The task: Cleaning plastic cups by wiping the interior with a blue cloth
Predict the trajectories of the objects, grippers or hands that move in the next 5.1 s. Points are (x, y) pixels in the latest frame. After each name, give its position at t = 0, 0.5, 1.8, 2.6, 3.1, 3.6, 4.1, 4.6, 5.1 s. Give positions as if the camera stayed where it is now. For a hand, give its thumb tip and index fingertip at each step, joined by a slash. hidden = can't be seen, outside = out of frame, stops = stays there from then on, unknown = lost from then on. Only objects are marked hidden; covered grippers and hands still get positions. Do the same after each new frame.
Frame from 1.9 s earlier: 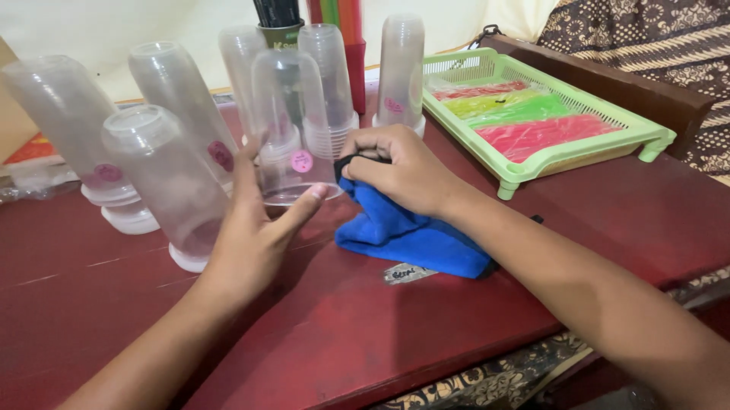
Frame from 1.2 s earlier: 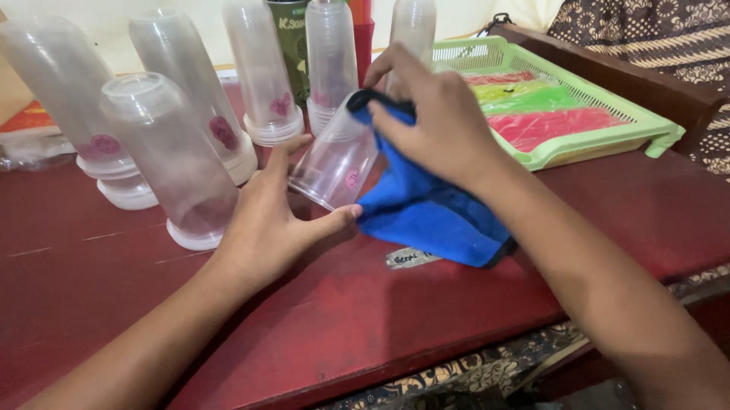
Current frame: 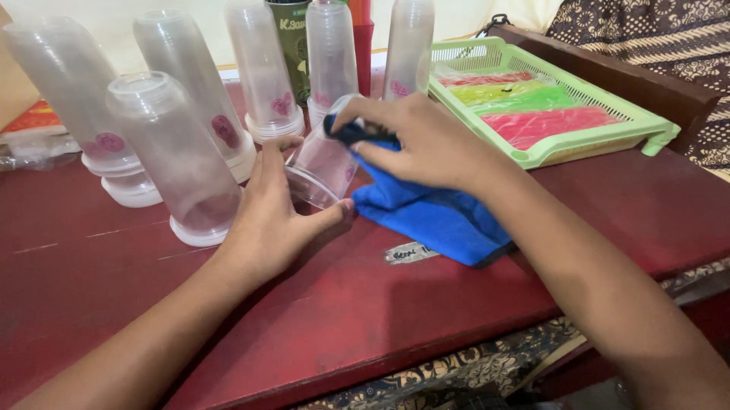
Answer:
blue cloth with black trim: (424, 211) (426, 212) (431, 234) (428, 205) (424, 215) (426, 229) (416, 216) (420, 228) (430, 231)
left hand: (349, 205)/(301, 146) (355, 209)/(306, 144) (343, 221)/(313, 150) (361, 219)/(312, 136) (365, 214)/(295, 147) (352, 212)/(296, 135) (353, 212)/(288, 141) (353, 222)/(295, 139) (353, 208)/(280, 138)
right hand: (358, 151)/(337, 130) (345, 154)/(321, 142) (350, 201)/(339, 212) (372, 96)/(366, 79) (348, 149)/(315, 124) (336, 195)/(295, 181) (354, 139)/(341, 108) (333, 181)/(301, 171) (363, 198)/(354, 207)

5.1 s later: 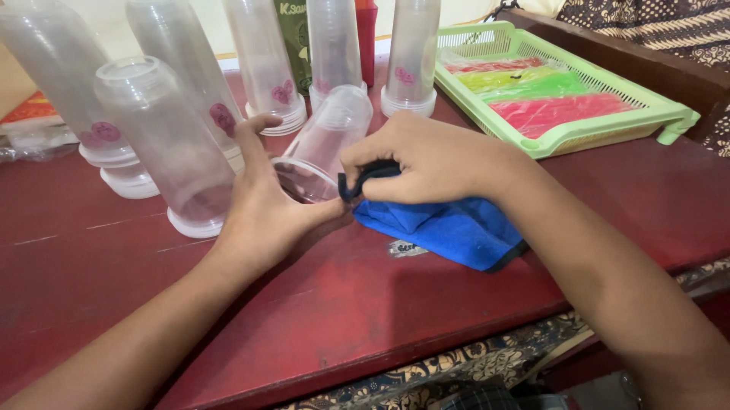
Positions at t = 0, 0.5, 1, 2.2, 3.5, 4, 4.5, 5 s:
clear plastic cup with pink sticker: (325, 145) (322, 144) (344, 158) (307, 108) (355, 138) (337, 156) (330, 142) (312, 104)
blue cloth with black trim: (436, 223) (427, 224) (430, 203) (423, 217) (448, 197) (445, 210) (437, 211) (435, 216)
left hand: (357, 199)/(281, 127) (353, 208)/(295, 130) (350, 216)/(317, 135) (338, 168)/(280, 126) (361, 210)/(322, 122) (361, 208)/(312, 126) (360, 194)/(292, 111) (335, 174)/(283, 112)
right hand: (366, 189)/(358, 199) (345, 166)/(322, 159) (387, 96)/(372, 83) (356, 149)/(336, 157) (399, 69)/(389, 60) (353, 127)/(324, 117) (346, 144)/(307, 130) (349, 157)/(332, 163)

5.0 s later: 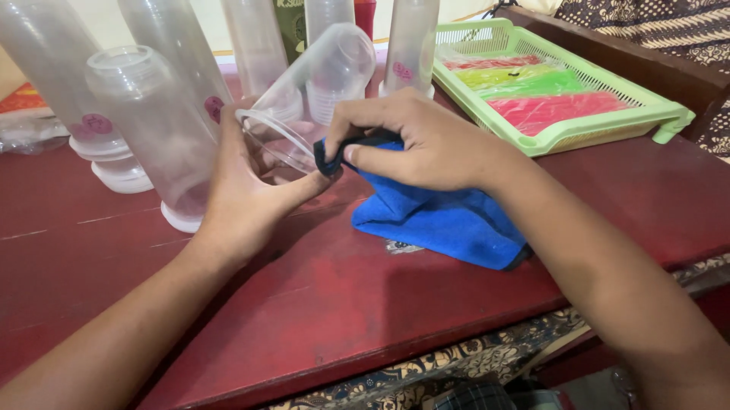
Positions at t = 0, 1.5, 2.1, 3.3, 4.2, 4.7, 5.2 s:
clear plastic cup with pink sticker: (310, 98) (349, 164) (327, 143) (289, 65) (332, 92) (339, 77) (321, 72)
blue cloth with black trim: (433, 214) (440, 206) (433, 203) (418, 208) (416, 189) (421, 153) (408, 197)
left hand: (334, 170)/(281, 106) (348, 228)/(329, 146) (334, 212)/(300, 115) (276, 146)/(282, 104) (267, 137)/(326, 131) (320, 158)/(294, 124) (289, 144)/(304, 147)
right hand: (347, 153)/(330, 158) (360, 109)/(344, 101) (357, 102)/(324, 80) (342, 139)/(329, 132) (357, 86)/(349, 75) (422, 3)/outside (410, 35)/(310, 75)

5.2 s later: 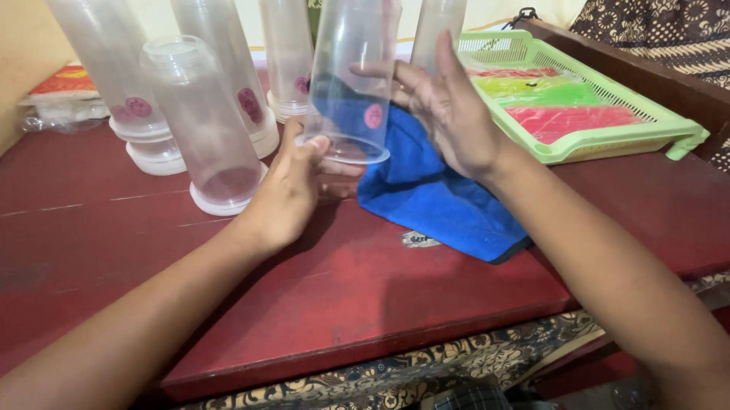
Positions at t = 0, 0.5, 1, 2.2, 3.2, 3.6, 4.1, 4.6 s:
clear plastic cup with pink sticker: (352, 71) (348, 68) (357, 75) (354, 103) (398, 156) (386, 142) (374, 134) (354, 122)
blue cloth with black trim: (431, 191) (428, 186) (428, 184) (442, 170) (455, 192) (433, 180) (400, 166) (392, 131)
left hand: (318, 137)/(330, 141) (292, 119)/(343, 130) (314, 114)/(314, 97) (356, 162)/(302, 89) (382, 204)/(358, 96) (379, 188)/(329, 75) (368, 177)/(330, 112) (348, 151)/(297, 95)
right hand: (447, 39)/(345, 72) (389, 88)/(370, 44) (374, 112)/(376, 48) (411, 46)/(424, 20) (414, 125)/(373, 90) (405, 111)/(360, 105) (386, 140)/(361, 163) (431, 115)/(420, 139)

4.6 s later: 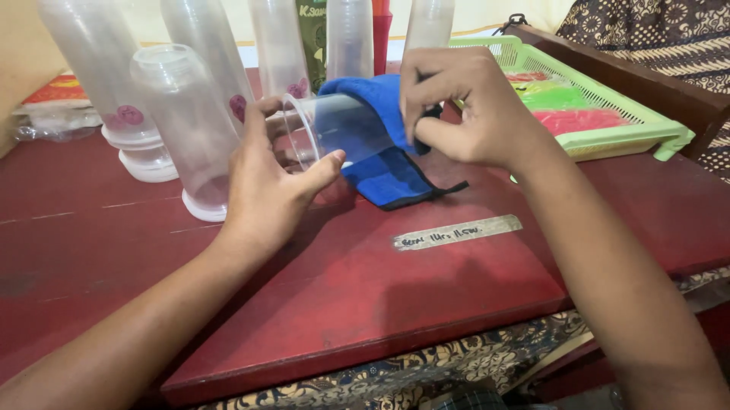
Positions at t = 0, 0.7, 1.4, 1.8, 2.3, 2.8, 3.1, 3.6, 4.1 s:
clear plastic cup with pink sticker: (346, 129) (336, 133) (319, 101) (317, 99) (331, 105) (324, 78) (329, 77) (363, 158) (328, 125)
blue cloth with black trim: (382, 137) (357, 132) (321, 75) (308, 83) (349, 73) (368, 119) (350, 165) (417, 122) (422, 69)
left hand: (340, 157)/(289, 102) (346, 164)/(288, 116) (304, 127)/(274, 107) (278, 120)/(275, 109) (277, 115)/(297, 124) (310, 132)/(273, 91) (327, 138)/(269, 107) (379, 200)/(333, 121) (340, 176)/(306, 97)
right hand: (420, 121)/(410, 145) (356, 150)/(327, 99) (380, 103)/(320, 97) (334, 132)/(300, 146) (401, 67)/(362, 78) (391, 98)/(389, 104) (360, 157)/(373, 159) (424, 43)/(430, 35) outside

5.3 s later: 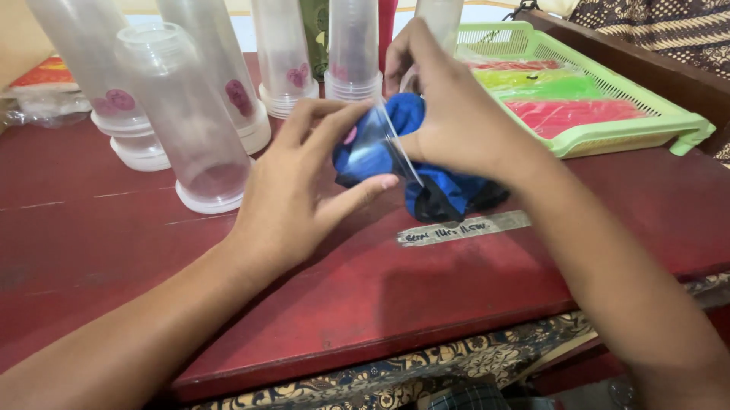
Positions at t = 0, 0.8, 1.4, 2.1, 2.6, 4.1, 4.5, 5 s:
clear plastic cup with pink sticker: (363, 151) (316, 113) (365, 160) (363, 112) (372, 124) (369, 146) (379, 99) (389, 122)
blue cloth with black trim: (413, 162) (370, 113) (387, 167) (372, 106) (371, 126) (367, 140) (366, 101) (384, 126)
left hand: (391, 180)/(372, 103) (345, 133)/(294, 64) (357, 209)/(349, 102) (353, 173)/(326, 103) (363, 187)/(338, 113) (382, 191)/(401, 172) (356, 156)/(326, 28) (330, 114)/(370, 104)
right hand: (377, 144)/(393, 73) (392, 112)/(397, 44) (382, 160)/(362, 149) (404, 86)/(426, 62) (403, 126)/(386, 103) (397, 138)/(400, 131) (398, 125)/(392, 94) (404, 129)/(385, 108)

